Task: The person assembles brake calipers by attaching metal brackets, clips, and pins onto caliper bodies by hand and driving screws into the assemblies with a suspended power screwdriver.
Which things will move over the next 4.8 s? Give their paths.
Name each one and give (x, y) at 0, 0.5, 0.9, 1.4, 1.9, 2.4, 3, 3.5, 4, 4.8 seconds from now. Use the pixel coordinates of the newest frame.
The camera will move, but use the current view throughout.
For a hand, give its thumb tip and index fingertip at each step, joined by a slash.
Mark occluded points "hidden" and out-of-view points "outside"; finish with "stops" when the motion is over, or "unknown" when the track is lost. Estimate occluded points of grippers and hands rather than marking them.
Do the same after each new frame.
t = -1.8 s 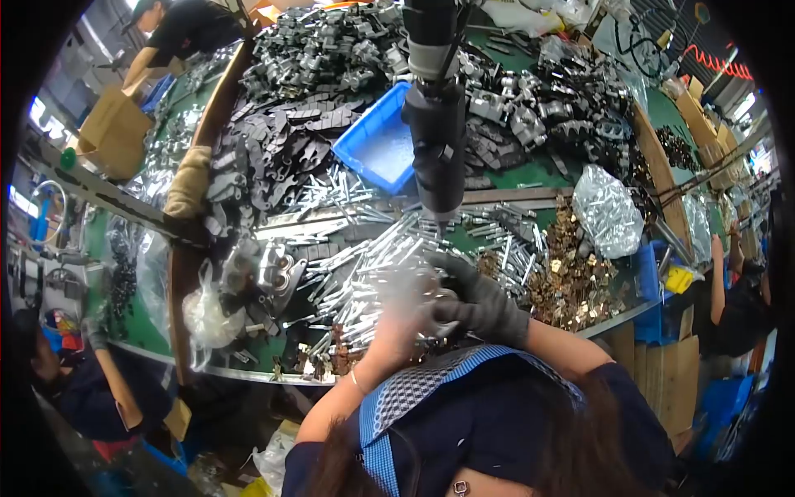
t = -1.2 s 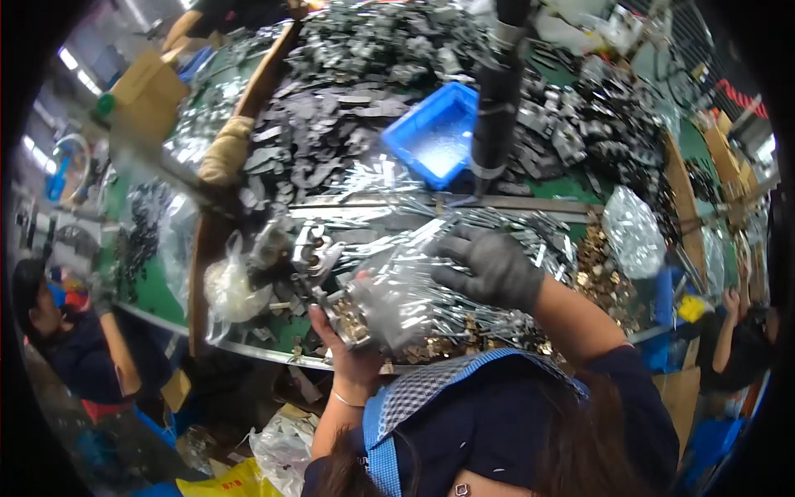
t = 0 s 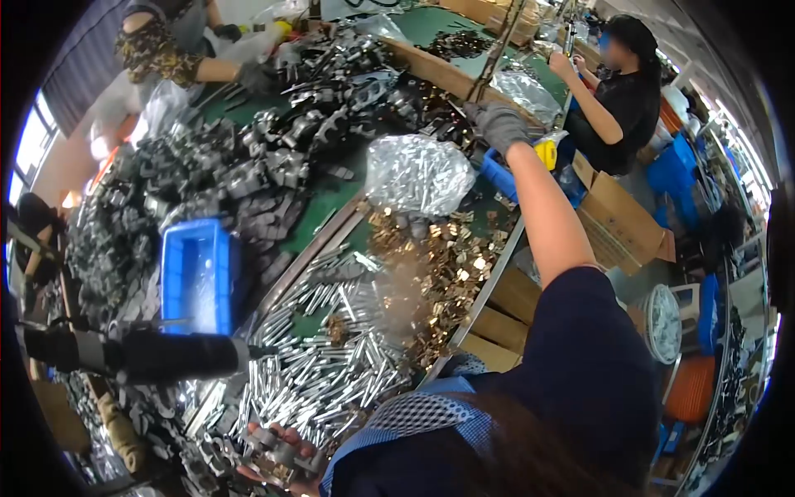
silver twin-piston brake caliper: (283, 454) (280, 448) (277, 436) (278, 483) (258, 477) (244, 445) (254, 449) (260, 447) (267, 436) (273, 452)
dark brake pad with eyelets: hidden hidden hidden (184, 269) (179, 244) (244, 371) (244, 416) (249, 422) (245, 422) (257, 442)
left hand: (236, 464)/(247, 422) (236, 465)/(245, 419) (235, 452)/(252, 409) outside/(252, 455) (235, 496)/(233, 452) (226, 455)/(221, 439) (242, 459)/(233, 442) (258, 452)/(244, 445) (245, 448)/(245, 432) (241, 455)/(247, 434)
right hand: (466, 108)/(476, 110) (455, 114)/(464, 112) (397, 77)/(394, 76) (179, 274)/(186, 269) (167, 242)/(174, 245) (277, 382)/(259, 369) (258, 426)/(269, 422) (261, 429)/(265, 422) (258, 431)/(262, 418) (297, 447)/(276, 437)

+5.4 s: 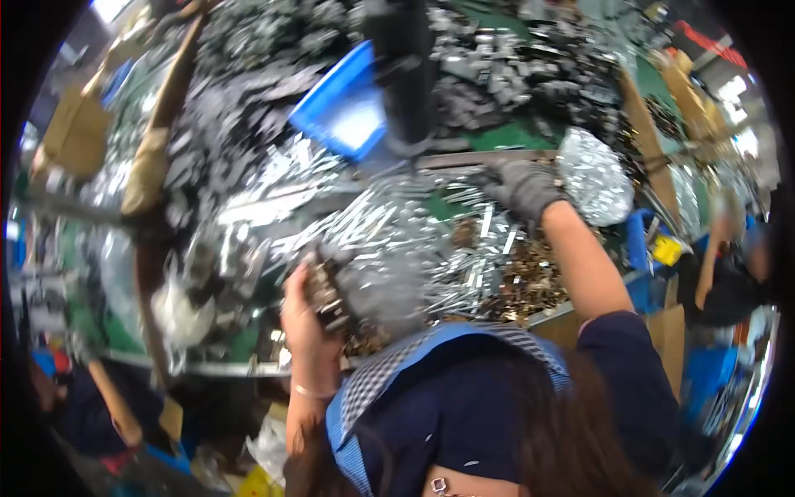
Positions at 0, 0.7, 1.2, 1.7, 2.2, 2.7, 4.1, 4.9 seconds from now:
silver twin-piston brake caliper: (333, 294) (350, 301) (372, 326) (375, 327) (365, 326) (359, 337) (362, 330) (309, 347)
dark brake pad with eyelets: (322, 288) (337, 305) hidden hidden hidden hidden hidden hidden
dark brake pad: hidden (507, 177) (378, 294) (378, 292) hidden hidden hidden hidden
left hand: (299, 270)/(321, 254) (320, 272)/(347, 264) (349, 271)/(381, 301) (387, 300)/(385, 305) (371, 331)/(380, 305) (354, 346)/(354, 312) (370, 339)/(361, 302) (268, 330)/(285, 304)
right hand: (486, 190)/(492, 169) (521, 168)/(505, 150) (407, 278)/(397, 264) (414, 290)/(389, 289) (411, 255)/(392, 210) (403, 169)/(398, 159) (393, 314)/(387, 304) (298, 199)/(305, 181)

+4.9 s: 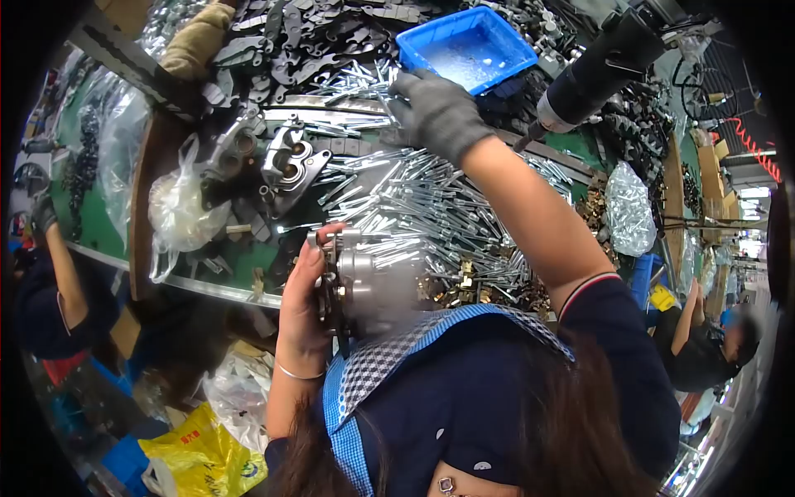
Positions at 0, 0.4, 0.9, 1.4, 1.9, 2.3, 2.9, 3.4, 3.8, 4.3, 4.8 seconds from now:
silver twin-piston brake caliper: (363, 283) (359, 271) (341, 277) (351, 284) (377, 292) (416, 290) (413, 301) (423, 295) (427, 281) (424, 295) (424, 293)
curved dark brake pad: hidden hidden hidden hidden (370, 114) (429, 239) (438, 278) (426, 267) hidden hidden hidden
left hand: (320, 251)/(341, 226) (316, 231)/(339, 215) (302, 242)/(326, 223) (322, 251)/(349, 237) (350, 236)/(386, 231) (411, 234)/(433, 237) (427, 242)/(450, 255) (417, 234)/(444, 248) (440, 268)/(437, 245) (439, 248)/(450, 242) (442, 250)/(456, 251)
right hand: (386, 118)/(397, 104) (381, 123)/(397, 94) (301, 78)/(293, 69) (317, 85)/(308, 77) (383, 88)/(363, 84) (432, 265)/(414, 224) (470, 259)/(460, 246) (455, 266)/(431, 255) (450, 269)/(433, 246) (450, 256)/(433, 240) (451, 259)/(435, 247)

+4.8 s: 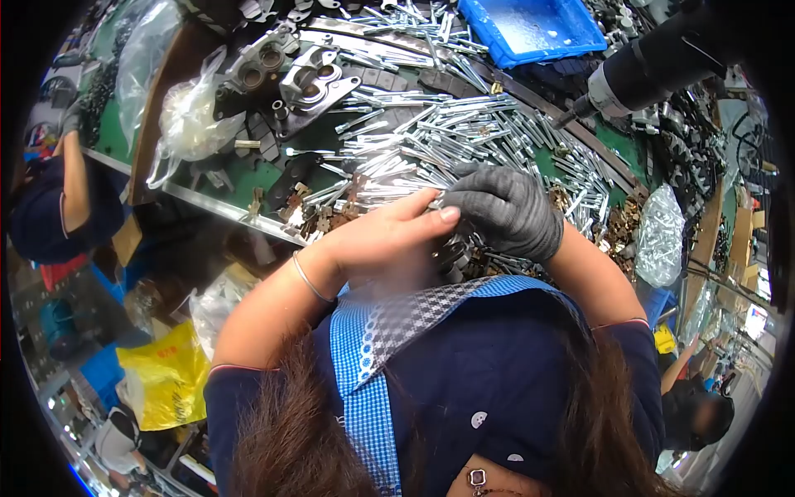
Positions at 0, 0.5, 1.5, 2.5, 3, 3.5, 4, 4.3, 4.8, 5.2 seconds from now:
silver twin-piston brake caliper: (425, 251) (423, 221) (414, 213) (438, 225) (433, 234) (383, 154) (500, 120) (668, 117) hidden hidden
black power screwdriver: (658, 62) (658, 62) (658, 62) (708, 83) (701, 81) hidden hidden hidden hidden hidden
left hand: (456, 208)/(473, 214) (418, 207)/(432, 184) (381, 148)/(420, 152) (419, 165)/(469, 186) (430, 167)/(467, 205) (342, 93)/(397, 85) (516, 109)/(521, 112) (532, 166)/(535, 129) (270, 108)/(259, 91) (311, 79)/(299, 64)
right hand: (466, 223)/(450, 203) (490, 224)/(481, 209) (593, 195)/(582, 179) unknown

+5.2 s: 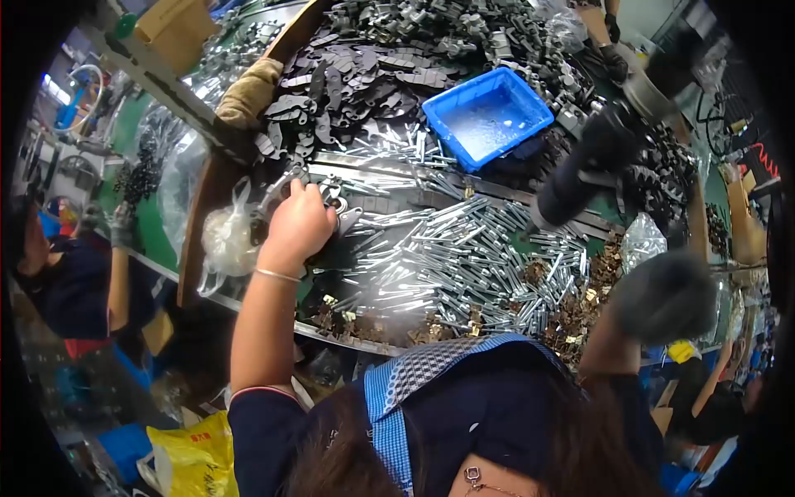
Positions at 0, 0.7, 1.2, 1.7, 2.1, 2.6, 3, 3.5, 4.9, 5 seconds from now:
silver brake caliper with bracket: (330, 209) (392, 300) (415, 300) (418, 309) (426, 321) (432, 333) (443, 329) (432, 312) (396, 245) (403, 253)
dark brake pad: hidden hidden hidden (595, 234) (605, 252) (453, 309) hidden hidden hidden hidden
left hand: (325, 213)/(314, 200) (377, 265)/(400, 273) (399, 272)/(422, 281) (413, 292)/(434, 282) (431, 293)/(444, 290) (461, 316)/(440, 301) (452, 338)/(450, 323) (442, 322)/(438, 301) (384, 273)/(364, 240) (387, 277)/(378, 242)
right hand: (638, 251)/(642, 229) (555, 181)/(556, 172) (533, 176)/(538, 165) (607, 244)/(604, 237) (605, 261)/(603, 253) (469, 317)/(465, 308) (469, 331)/(459, 320) (472, 299)/(464, 282) (507, 261)/(509, 250) (502, 251)/(504, 241)

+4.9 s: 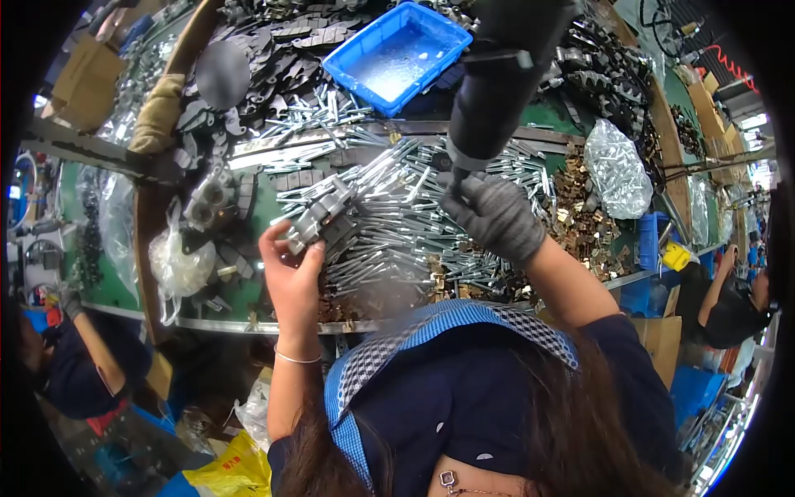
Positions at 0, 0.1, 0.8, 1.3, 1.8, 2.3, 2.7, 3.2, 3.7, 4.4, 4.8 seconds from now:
silver brake caliper with bracket: (322, 215) (331, 222) hidden hidden (332, 260) (343, 236) (354, 227) (368, 230) (355, 242) (361, 222) (371, 216)
left hand: (318, 248)/(289, 220) (322, 251)/(300, 218) (366, 255)/(348, 219) (366, 275)/(350, 259) (351, 286)/(338, 280) (351, 275)/(333, 268) (361, 271)/(343, 264) (326, 254)/(321, 238) outside (363, 271)/(338, 225) (369, 246)/(353, 207)
right hand: (449, 199)/(449, 186) (440, 190)/(442, 178) (372, 133)/(401, 119) (496, 214)/(494, 214) (376, 275)/(373, 253) (371, 267)/(375, 256) (385, 259)/(387, 251) (404, 222)/(417, 219) (403, 233)/(410, 225) (406, 244)/(409, 237) (409, 236)/(410, 229)

